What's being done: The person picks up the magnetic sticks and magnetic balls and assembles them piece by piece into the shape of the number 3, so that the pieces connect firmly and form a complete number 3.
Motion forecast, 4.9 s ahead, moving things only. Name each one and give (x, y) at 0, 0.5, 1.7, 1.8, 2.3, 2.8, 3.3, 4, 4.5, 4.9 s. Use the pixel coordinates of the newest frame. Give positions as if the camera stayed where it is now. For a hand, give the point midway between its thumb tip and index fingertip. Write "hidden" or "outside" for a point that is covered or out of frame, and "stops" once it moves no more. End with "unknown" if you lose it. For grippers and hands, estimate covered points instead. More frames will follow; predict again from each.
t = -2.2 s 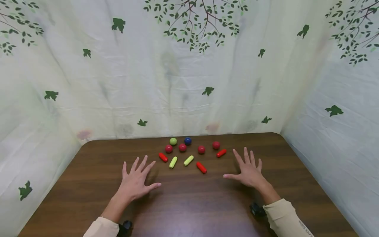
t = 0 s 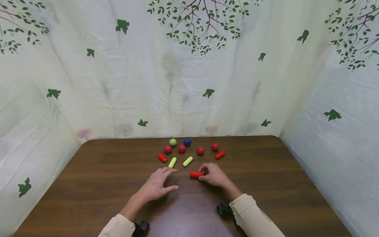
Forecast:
red magnetic stick: (197, 175) (189, 184) (187, 206) stops
left hand: (172, 179) (179, 186) (178, 207) stops
right hand: (193, 176) (187, 185) (185, 206) (185, 206) (185, 204) (195, 177) (210, 153) (210, 146) stops

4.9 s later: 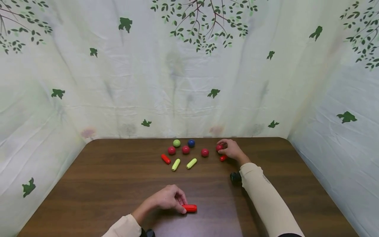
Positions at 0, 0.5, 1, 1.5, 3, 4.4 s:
red magnetic ball: (219, 149) (217, 148) (214, 160) (214, 173) (206, 203) (203, 205)
right hand: (212, 148) (209, 147) (208, 159) (207, 172) (199, 201) (196, 202)

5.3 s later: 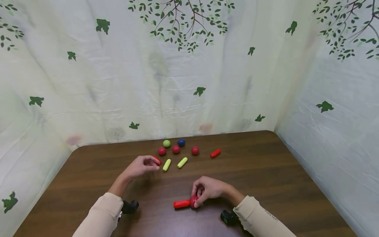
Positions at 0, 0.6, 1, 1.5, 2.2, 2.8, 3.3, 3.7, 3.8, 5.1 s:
red magnetic ball: (162, 151) (162, 151) (162, 151) (160, 149) (151, 168) (155, 203) (161, 208) (163, 208) (163, 208) (167, 205)
left hand: (154, 166) (155, 149) (159, 151) (158, 151) (149, 168) (153, 202) (158, 208) (160, 208) (161, 208) (166, 206)

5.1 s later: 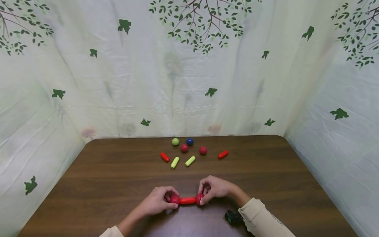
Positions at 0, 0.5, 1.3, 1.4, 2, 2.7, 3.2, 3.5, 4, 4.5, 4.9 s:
red magnetic stick: (223, 154) (223, 154) (223, 154) (223, 154) (223, 154) (223, 154) (223, 155) (222, 155) (222, 155) (217, 163) (211, 170)
left hand: (173, 202) (182, 201) (186, 201) stops
right hand: (195, 199) (194, 198) (195, 198) (194, 198) (210, 167) (214, 155) (214, 156) (214, 157) (215, 156) (209, 159) (203, 166)

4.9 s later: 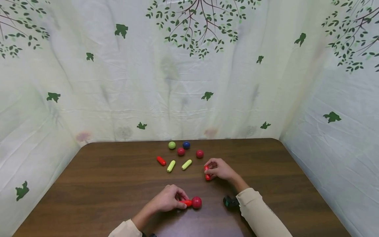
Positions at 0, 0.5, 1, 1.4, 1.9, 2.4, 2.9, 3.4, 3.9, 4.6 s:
red magnetic stick: (207, 173) (202, 178) (197, 184) (196, 186) stops
right hand: (199, 169) (194, 175) (190, 180) (189, 183) (189, 184) (190, 182) (198, 168) (198, 157) (195, 154) (192, 155)

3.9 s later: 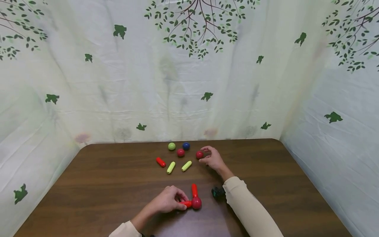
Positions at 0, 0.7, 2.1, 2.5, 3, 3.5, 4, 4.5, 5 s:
red magnetic ball: (200, 155) (200, 155) (194, 173) (193, 176) stops
right hand: (195, 155) (192, 156) (188, 172) (186, 175) stops

